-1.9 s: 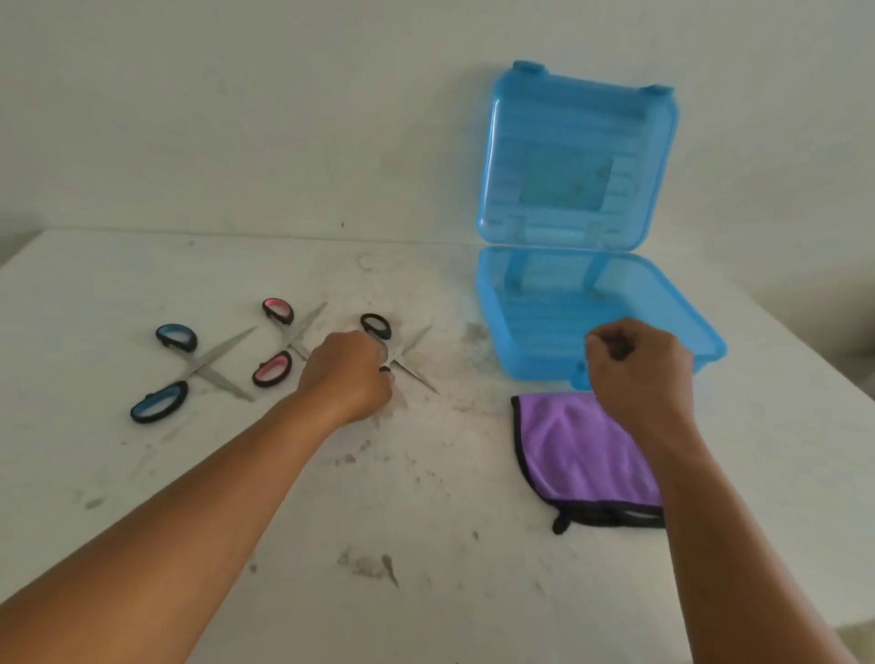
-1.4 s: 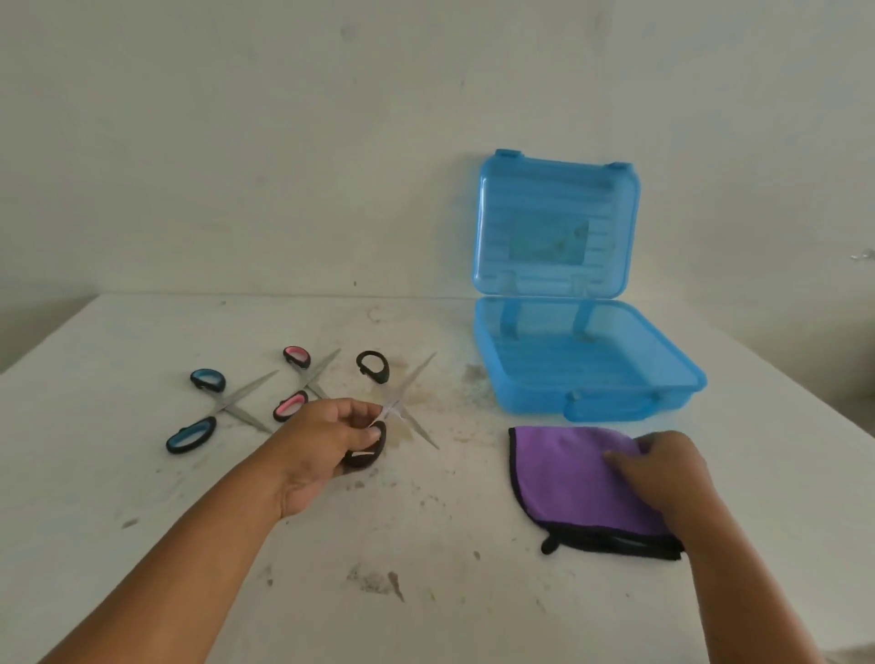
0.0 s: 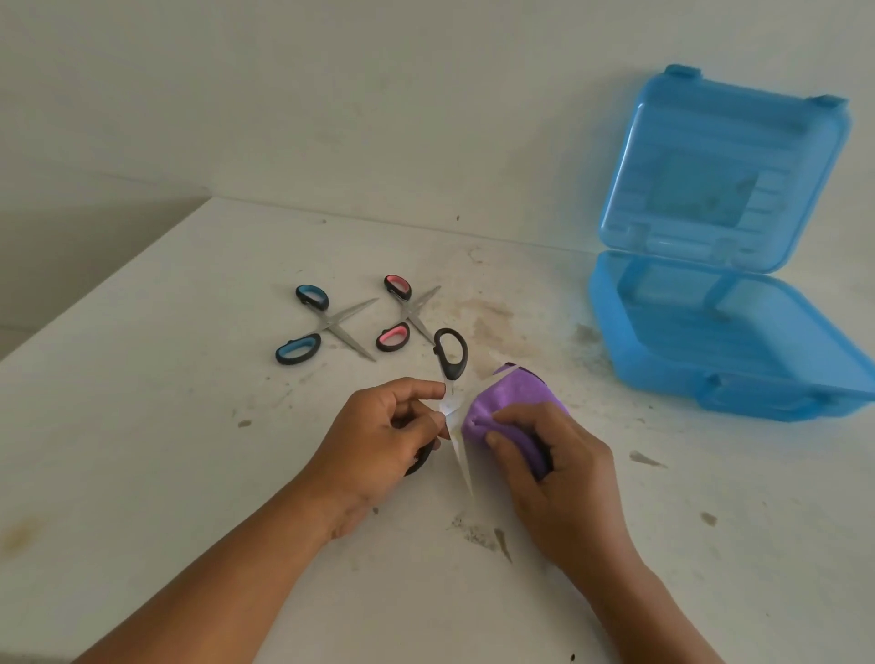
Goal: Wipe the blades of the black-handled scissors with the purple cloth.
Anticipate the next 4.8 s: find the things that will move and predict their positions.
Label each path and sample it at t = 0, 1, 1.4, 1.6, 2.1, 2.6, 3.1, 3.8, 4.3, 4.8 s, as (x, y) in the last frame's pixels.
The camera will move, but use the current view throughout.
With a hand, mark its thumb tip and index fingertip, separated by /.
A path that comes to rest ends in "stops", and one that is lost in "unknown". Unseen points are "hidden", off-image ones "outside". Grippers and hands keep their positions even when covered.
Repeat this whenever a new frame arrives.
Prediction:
black-handled scissors: (450, 407) (452, 420) (451, 423) (450, 421) (441, 413) (443, 405) (442, 412) (437, 401) (442, 409) (435, 393)
purple cloth with black trim: (517, 418) (514, 424) (519, 421) (517, 421) (507, 438) (513, 425) (501, 420) (477, 438) (487, 410) (534, 422)
left hand: (439, 415)/(450, 386) (437, 424)/(452, 407) (437, 425)/(451, 410) (433, 425)/(446, 408) (426, 417)/(439, 399) (432, 409)/(444, 391) (433, 413)/(441, 395) (427, 408)/(436, 390) (430, 413)/(439, 399) (427, 400)/(436, 384)
right hand: (492, 433)/(489, 424) (465, 448)/(452, 438) (467, 449)/(452, 439) (461, 447)/(447, 432) (467, 486)/(444, 479) (496, 438)/(488, 418) (458, 452)/(444, 439) (465, 464)/(450, 453) (459, 444)/(441, 429) (509, 414)/(507, 398)

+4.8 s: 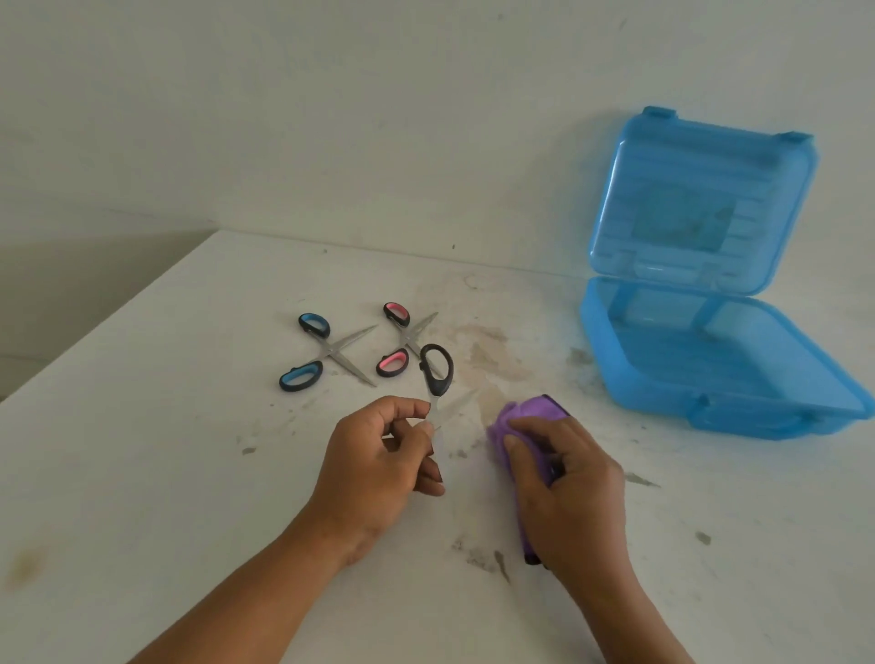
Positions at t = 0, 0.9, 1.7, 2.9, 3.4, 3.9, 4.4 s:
black-handled scissors: (433, 418) (454, 443) (457, 457) (459, 442) (456, 454) (438, 383) (451, 416)
purple cloth with black trim: (529, 445) (506, 434) (507, 436) (493, 436) (516, 433) (535, 432) (523, 429)
left hand: (426, 425)/(434, 409) (450, 453)/(453, 441) (450, 463)/(456, 450) (452, 451)/(451, 440) (451, 456)/(453, 447) (438, 385)/(442, 377) (429, 420)/(448, 408)
right hand: (505, 437)/(503, 421) (479, 456)/(468, 435) (498, 431)/(488, 415) (483, 440)/(483, 423) (523, 411)/(523, 399) (555, 409)/(565, 405) (516, 437)/(538, 391)

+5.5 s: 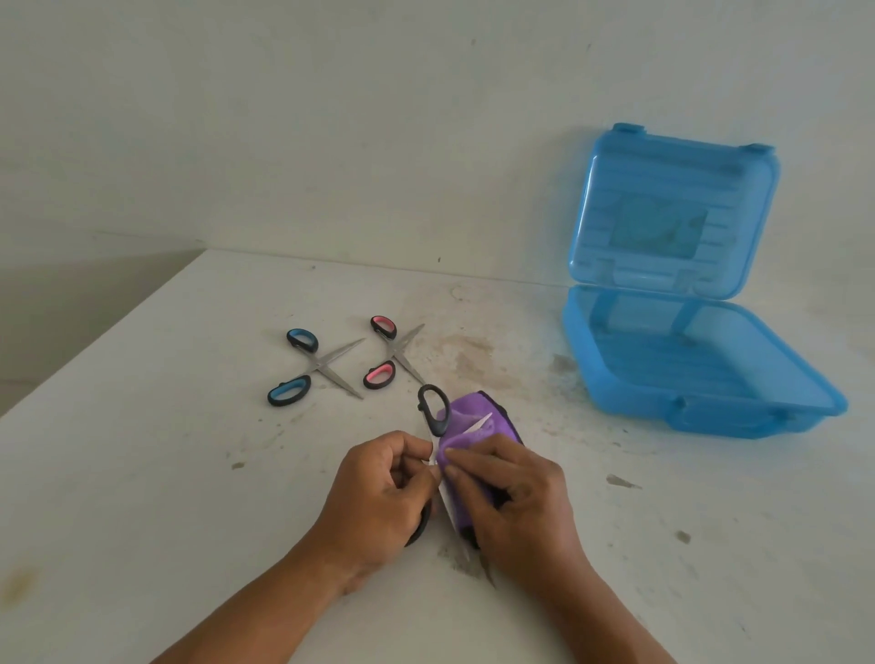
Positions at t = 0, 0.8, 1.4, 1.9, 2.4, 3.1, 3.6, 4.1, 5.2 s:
black-handled scissors: (437, 456) (444, 430) (424, 424) (368, 388) (401, 375) (494, 327) (509, 310) (514, 344) (638, 336)
purple cloth with black trim: (476, 438) (488, 438) (469, 443) (466, 447) (520, 462) (523, 470) stops
left hand: (437, 464)/(440, 451) (442, 432)/(446, 425) (420, 424)/(421, 411) (365, 390)/(369, 381) (402, 382)/(402, 373) (460, 320)/(457, 307) (470, 364)/(441, 344) (512, 392)/(499, 350) (523, 343)/(527, 324)
right hand: (452, 461)/(445, 446) (466, 457)/(460, 443) (455, 477)/(439, 469) (484, 505)/(456, 492) (550, 532)/(541, 514) (542, 395)/(529, 378) (555, 373)/(543, 359) (533, 385)/(523, 374) (657, 332)/(634, 331)

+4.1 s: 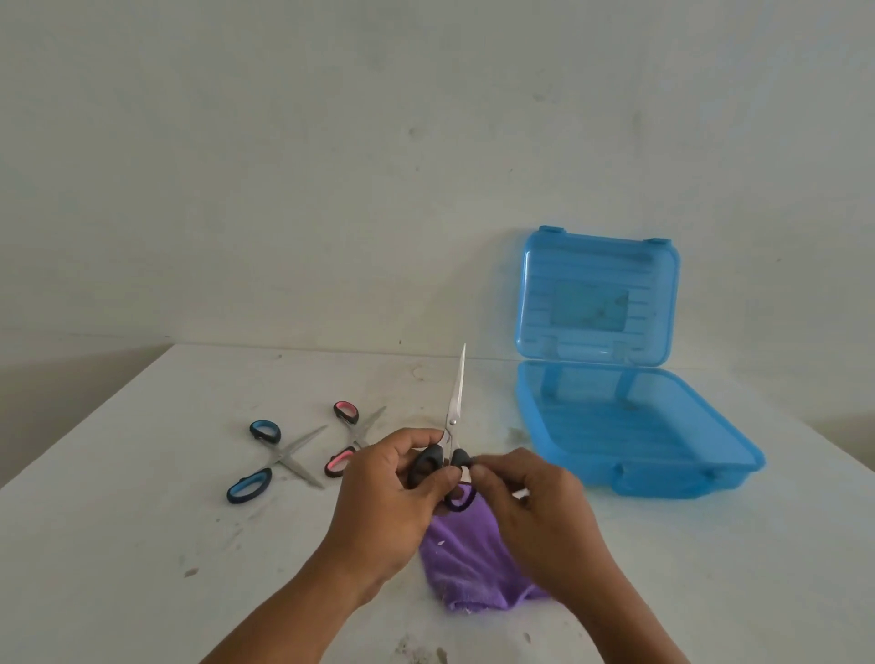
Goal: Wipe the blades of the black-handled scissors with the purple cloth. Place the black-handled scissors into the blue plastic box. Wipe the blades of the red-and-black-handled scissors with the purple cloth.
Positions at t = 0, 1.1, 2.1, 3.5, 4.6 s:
black-handled scissors: (451, 431) (577, 410) hidden (562, 414) (562, 414)
purple cloth with black trim: (476, 557) (476, 557) (476, 557) (461, 547) (482, 544)
red-and-black-handled scissors: (358, 435) (358, 435) (355, 436) (376, 470) (384, 504)
left hand: (455, 475)/(443, 435) (471, 423)/(474, 405) (341, 437)/(339, 433) (369, 495)/(381, 498) (376, 510)/(379, 501)
right hand: (473, 467)/(465, 456) (597, 401)/(578, 400) (517, 417)/(511, 412) (444, 546)/(478, 569) (396, 537)/(384, 521)

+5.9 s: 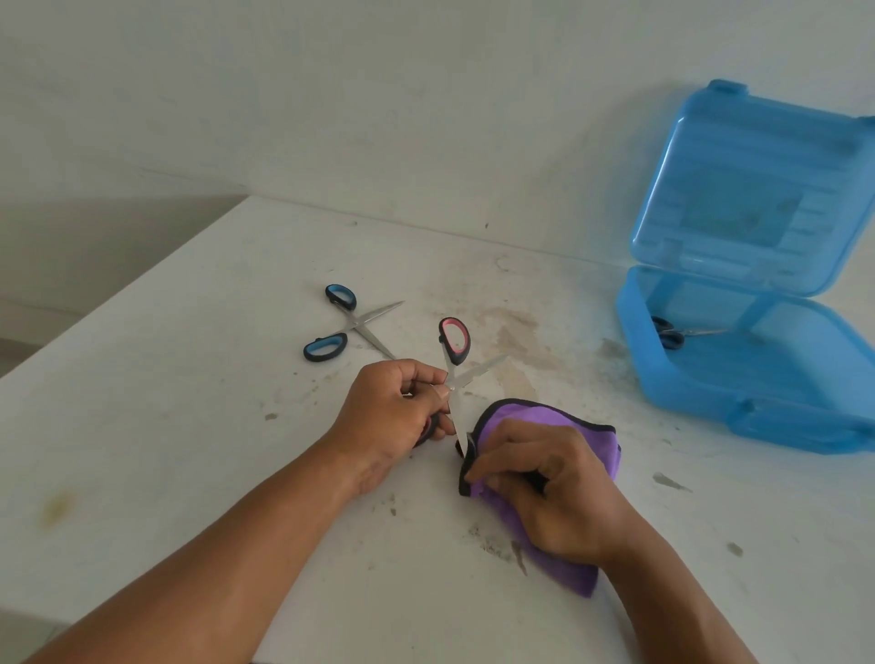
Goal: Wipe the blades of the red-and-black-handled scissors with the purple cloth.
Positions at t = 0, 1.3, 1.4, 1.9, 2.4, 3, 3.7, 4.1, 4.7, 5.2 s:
purple cloth with black trim: (533, 459) (512, 472) (503, 477) (522, 494) (538, 456) (544, 451) (536, 444) (539, 444) (523, 447) (523, 449)
red-and-black-handled scissors: (453, 386) (462, 401) (465, 393) (455, 385) (477, 409) (476, 413) (473, 419) (473, 402) (473, 412) (473, 414)
left hand: (441, 391)/(448, 382) (458, 405)/(464, 402) (458, 402)/(463, 400) (447, 392)/(451, 385) (475, 409)/(477, 402) (471, 414)/(472, 405) (468, 419)/(470, 411) (469, 405)/(470, 394) (472, 413)/(472, 403) (472, 415)/(473, 409)
right hand: (495, 469)/(468, 478) (475, 437)/(455, 426) (480, 427)/(461, 416) (503, 471)/(482, 475) (497, 411)/(490, 397) (503, 413)/(493, 401) (527, 391)/(521, 377) (533, 385)/(536, 391) (498, 414)/(492, 398) (497, 416)/(491, 401)

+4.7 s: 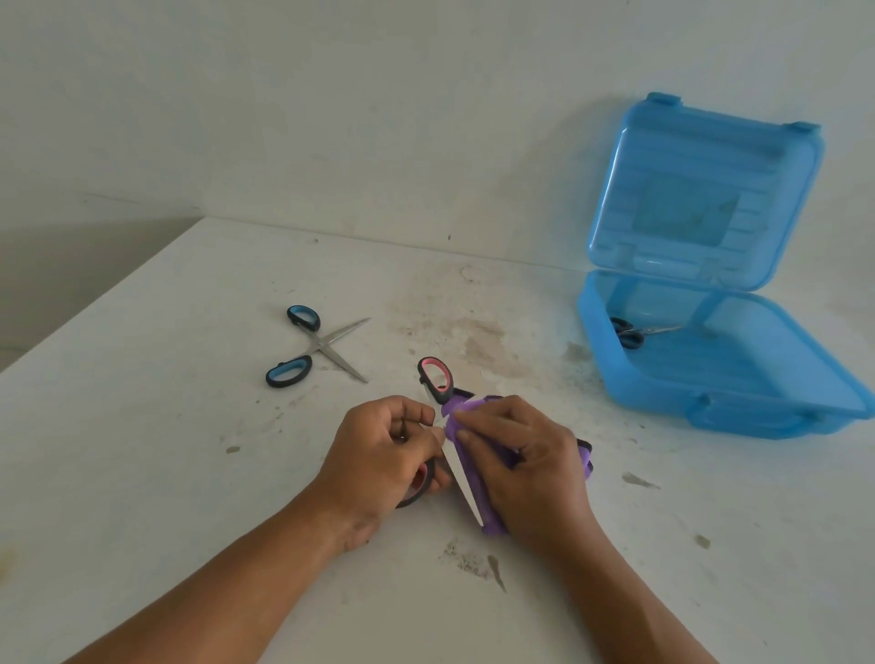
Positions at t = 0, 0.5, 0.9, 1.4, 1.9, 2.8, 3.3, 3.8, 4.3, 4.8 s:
purple cloth with black trim: (495, 459) (495, 461) (505, 437) (511, 435) (511, 439) (493, 451) (496, 454) (512, 431) (486, 462) (470, 470)
red-and-black-handled scissors: (443, 427) (442, 430) (441, 430) (422, 355) (428, 376) (441, 415) (438, 421) (433, 422) (429, 405) (417, 387)
left hand: (442, 429)/(442, 418) (441, 431)/(443, 424) (434, 439)/(433, 432) (415, 356)/(412, 355) (412, 386)/(426, 373) (438, 417)/(439, 409) (433, 423)/(438, 423) (426, 423)/(430, 418) (424, 409)/(430, 403) (407, 392)/(415, 384)
right hand: (468, 428)/(461, 412) (468, 429)/(460, 415) (505, 406)/(500, 387) (514, 398)/(517, 388) (505, 403)/(507, 388) (471, 416)/(466, 407) (460, 423)/(454, 418) (521, 391)/(516, 382) (455, 445)/(444, 425) (455, 462)/(436, 452)

